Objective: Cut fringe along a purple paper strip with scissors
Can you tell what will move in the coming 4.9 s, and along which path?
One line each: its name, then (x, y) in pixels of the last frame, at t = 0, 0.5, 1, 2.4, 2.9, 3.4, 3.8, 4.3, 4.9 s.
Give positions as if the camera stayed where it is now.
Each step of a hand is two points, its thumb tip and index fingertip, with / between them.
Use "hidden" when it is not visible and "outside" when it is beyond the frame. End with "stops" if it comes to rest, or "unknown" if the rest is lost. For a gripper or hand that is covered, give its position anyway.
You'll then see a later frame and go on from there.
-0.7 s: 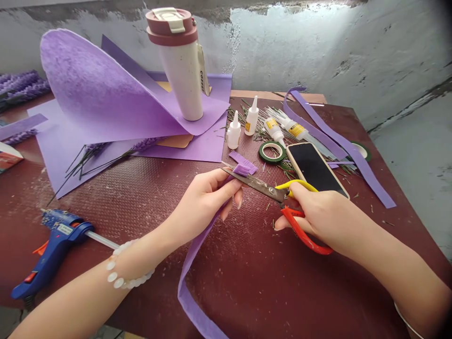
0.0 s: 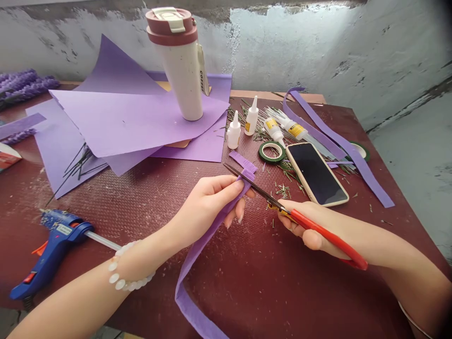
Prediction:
left hand: (253, 181)/(252, 202) (252, 180)/(252, 202) (252, 179)/(251, 201) (249, 180)/(239, 197) (250, 180)/(239, 199) (254, 181)/(237, 200) (255, 182)/(240, 198) (250, 176)/(249, 200) (251, 178)/(249, 203)
right hand: (307, 246)/(294, 232) (294, 235)/(294, 238) (291, 236)/(297, 237) (265, 223)/(291, 212) (266, 220)/(292, 212) (270, 217)/(290, 212) (271, 217)/(291, 212) (286, 238)/(304, 231) (288, 242)/(294, 235)

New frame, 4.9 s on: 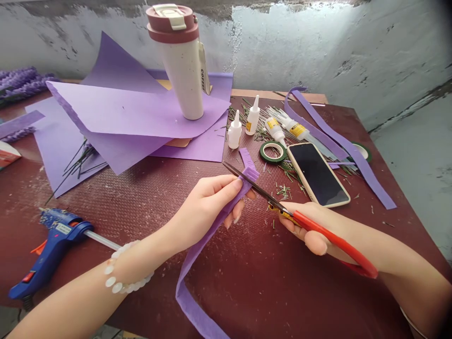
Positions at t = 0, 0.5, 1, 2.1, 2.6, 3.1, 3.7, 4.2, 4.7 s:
red and yellow handled scissors: (285, 210) (285, 209) (285, 209) (282, 210) (282, 207) (280, 200) (280, 198) (281, 206) (281, 205)
left hand: (252, 179)/(250, 203) (253, 178)/(250, 202) (253, 179)/(252, 203) (251, 182)/(254, 205) (259, 186)/(252, 203) (249, 181)/(238, 197) (257, 188)/(237, 205) (261, 193)/(241, 207) (262, 192)/(248, 204)
right hand: (289, 243)/(295, 236) (292, 250)/(296, 235) (287, 247)/(297, 233) (278, 247)/(298, 235) (279, 253)/(296, 229) (266, 242)/(286, 212) (266, 236)/(283, 209) (274, 248)/(293, 218) (263, 238)/(293, 218)

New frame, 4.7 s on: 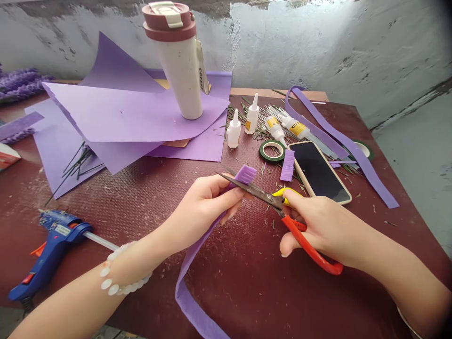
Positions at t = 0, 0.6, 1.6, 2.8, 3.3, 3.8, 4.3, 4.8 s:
red and yellow handled scissors: (280, 205) (285, 210) (283, 210) (279, 195) (279, 200) (282, 202) (286, 209) (283, 209)
left hand: (260, 192)/(247, 205) (250, 180)/(253, 205) (247, 180)/(252, 206) (244, 179)/(235, 200) (247, 183)/(235, 206) (250, 184)/(239, 203) (251, 180)/(250, 204) (249, 180)/(251, 205)
right hand: (263, 239)/(293, 218) (280, 247)/(298, 236) (276, 247)/(296, 239) (262, 232)/(277, 202) (263, 231)/(292, 215) (276, 225)/(289, 219) (301, 249)/(293, 234) (284, 250)/(296, 232)

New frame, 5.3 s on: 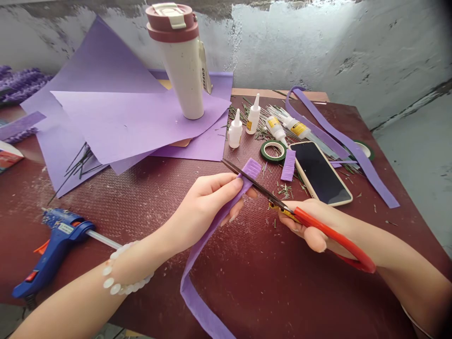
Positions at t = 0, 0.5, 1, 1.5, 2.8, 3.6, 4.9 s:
red and yellow handled scissors: (285, 208) (285, 205) (279, 196) (280, 198) (284, 206) (285, 205) hidden
left hand: (249, 179)/(255, 203) (253, 184)/(243, 206) (254, 184)/(247, 201) (260, 187)/(243, 203) (256, 180)/(250, 202) (249, 171)/(257, 195) (242, 188)/(235, 189)
right hand: (279, 243)/(301, 230) (285, 256)/(291, 230) (262, 240)/(279, 206) (265, 230)/(291, 212) (272, 233)/(300, 227) (295, 220)/(301, 224) unknown

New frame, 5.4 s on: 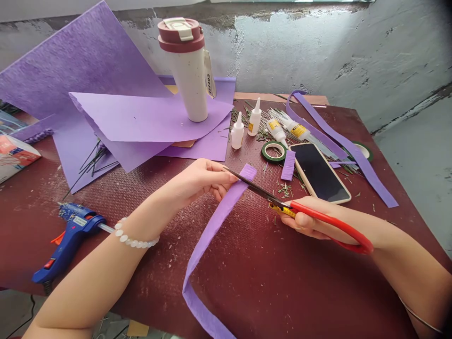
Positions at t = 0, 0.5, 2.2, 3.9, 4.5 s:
red and yellow handled scissors: hidden (285, 207) hidden (284, 201) (316, 156)
left hand: (241, 185)/(236, 187) (244, 184)/(238, 187) (249, 177)/(245, 191) (250, 178)/(246, 194) (233, 161)/(228, 166)

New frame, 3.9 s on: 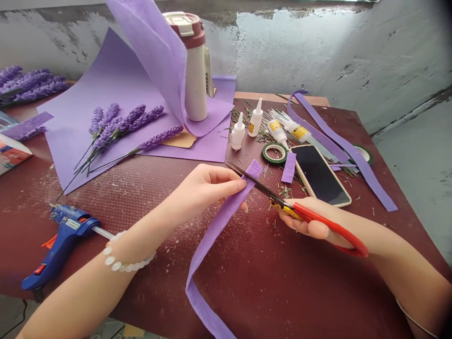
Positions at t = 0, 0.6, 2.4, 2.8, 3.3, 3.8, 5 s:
red and yellow handled scissors: (285, 204) (319, 160) hidden (321, 322) (294, 317) (288, 329) (295, 300)
long purple paper strip: (202, 249) (203, 251) outside outside outside outside outside
left hand: (251, 182)/(247, 199) (234, 164)/(229, 169) outside/(267, 326) (250, 317)/(244, 298) (254, 337)/(242, 305) outside/(242, 321) (251, 331)/(243, 318)
right hand: (288, 232)/(297, 226) (313, 172)/(312, 184) unknown

